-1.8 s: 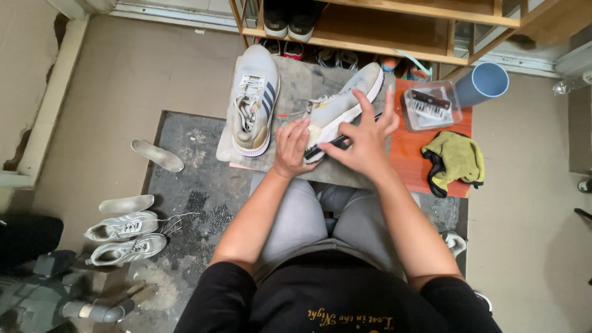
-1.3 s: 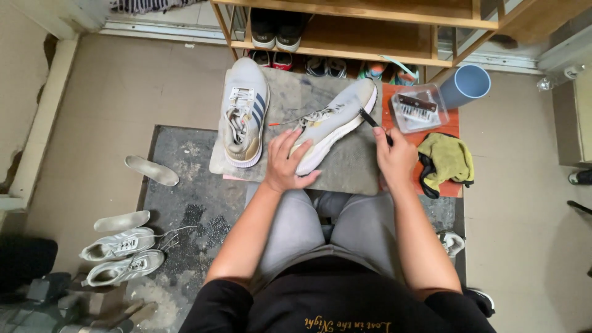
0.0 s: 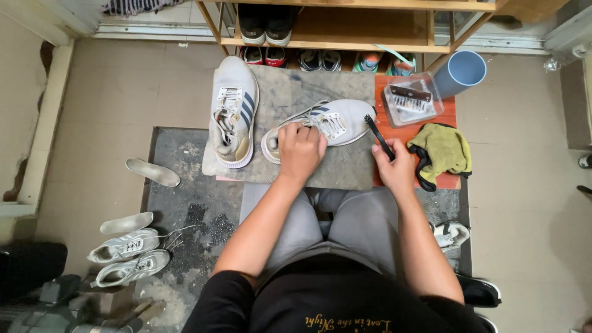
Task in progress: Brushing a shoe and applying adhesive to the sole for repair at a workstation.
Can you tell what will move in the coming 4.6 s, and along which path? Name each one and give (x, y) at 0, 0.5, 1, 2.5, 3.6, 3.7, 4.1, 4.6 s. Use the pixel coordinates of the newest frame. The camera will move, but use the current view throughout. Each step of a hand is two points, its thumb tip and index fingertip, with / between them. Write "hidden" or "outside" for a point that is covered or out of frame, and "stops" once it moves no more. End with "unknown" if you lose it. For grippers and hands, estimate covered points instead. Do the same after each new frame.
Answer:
grey sneaker with blue stripes: (324, 125) (325, 125) (328, 126) (325, 132) (281, 111) (281, 111) (278, 110) (285, 111)
small black brush: (380, 138) (378, 140) (381, 141) (428, 97) (389, 64) (393, 57) (376, 83) (391, 85)
left hand: (319, 135)/(315, 135) (316, 126)/(300, 102) (321, 113)/(323, 94) (298, 136)/(306, 122) (275, 124)/(278, 116) (264, 132)/(265, 125) (270, 121)/(273, 123) (301, 145)/(302, 131)
right hand: (376, 148)/(382, 145) (375, 150)/(380, 149) (377, 150)/(380, 149) (397, 96)/(399, 99) (370, 58)/(366, 54) (372, 54)/(369, 52) (364, 78)/(359, 90) (373, 90)/(373, 82)

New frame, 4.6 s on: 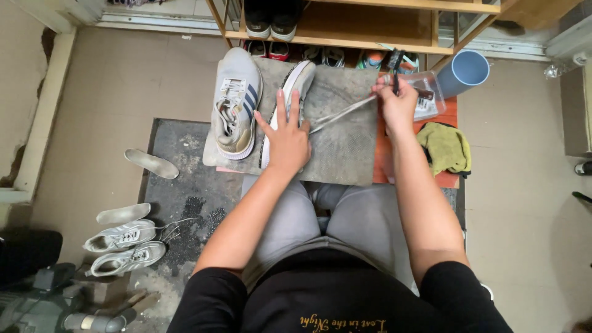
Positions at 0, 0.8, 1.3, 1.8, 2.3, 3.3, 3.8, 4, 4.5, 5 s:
small black brush: (396, 81) (384, 87) (348, 129) (371, 104) (417, 110) (355, 123) (345, 128) (362, 121) (332, 139) (366, 121)
left hand: (304, 138)/(306, 124) (313, 146)/(308, 117) (307, 141)/(306, 132) (309, 140)/(311, 135) (311, 142)/(313, 133) (311, 151)/(310, 137) (311, 149)/(311, 136) (310, 147)/(310, 136) (310, 141)/(311, 135) (309, 139)/(309, 134)
right hand: (378, 86)/(379, 78) (383, 97)/(382, 82) (349, 133)/(348, 126) (374, 113)/(373, 101) (426, 116)/(426, 114) (362, 127)/(360, 123) (351, 134)/(353, 129) (370, 126)/(373, 122) (338, 145)/(341, 145) (370, 127)/(375, 127)

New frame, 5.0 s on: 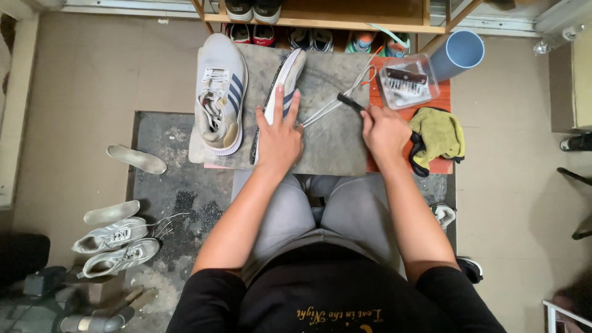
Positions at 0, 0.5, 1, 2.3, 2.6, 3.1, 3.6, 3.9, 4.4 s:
small black brush: (358, 107) (327, 126) (352, 106) (356, 105) (355, 106) (332, 120) (395, 102) (405, 110) (404, 119)
left hand: (300, 129)/(299, 123) (300, 130)/(299, 122) (300, 135)/(299, 125) (300, 129)/(298, 122) (300, 131)/(298, 123) (300, 133)/(299, 124) (309, 127)/(307, 119) (321, 115)/(321, 116) (323, 131)/(323, 128)
right hand: (363, 113)/(368, 113) (337, 137)/(338, 135) (357, 115)/(360, 115) (359, 110)/(366, 114) (359, 112)/(364, 115) (338, 126)/(342, 126) (400, 113)/(402, 108) (408, 121)/(410, 116) (407, 127)/(409, 125)

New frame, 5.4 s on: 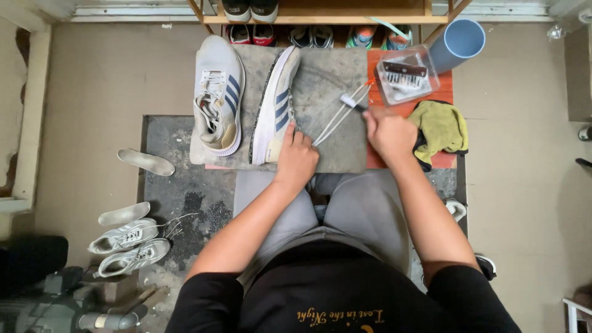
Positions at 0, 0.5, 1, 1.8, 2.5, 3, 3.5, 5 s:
small black brush: (361, 108) (341, 135) (368, 104) (356, 123) (363, 119) (365, 113) (366, 77) (356, 97)
left hand: (309, 148)/(309, 149) (309, 150)/(307, 148) (314, 141)/(314, 143) (310, 143)/(311, 146) (309, 145)/(310, 146) (318, 144)/(320, 137) stops
right hand: (363, 115)/(368, 113) (348, 140)/(349, 135) (373, 112)/(378, 106) (362, 128)/(370, 129) (367, 126)/(374, 131) (367, 117)/(372, 121) (343, 92)/(355, 78) (364, 104)/(363, 93)

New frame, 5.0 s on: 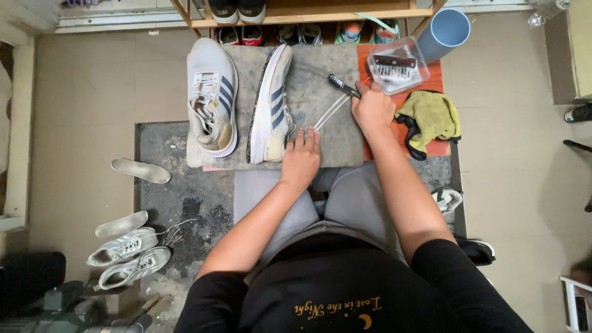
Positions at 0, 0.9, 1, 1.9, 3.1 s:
small black brush: (350, 90) (425, 74) (414, 75) (401, 84) (403, 82)
left hand: (313, 145)/(318, 133) (311, 138)/(313, 131) (310, 139)/(313, 134) (315, 132)/(320, 127) (335, 153)/(325, 127)
right hand: (358, 97)/(356, 86) (433, 85)/(429, 70) (426, 86)/(419, 73) (401, 90)/(402, 81) (422, 86)/(415, 88)

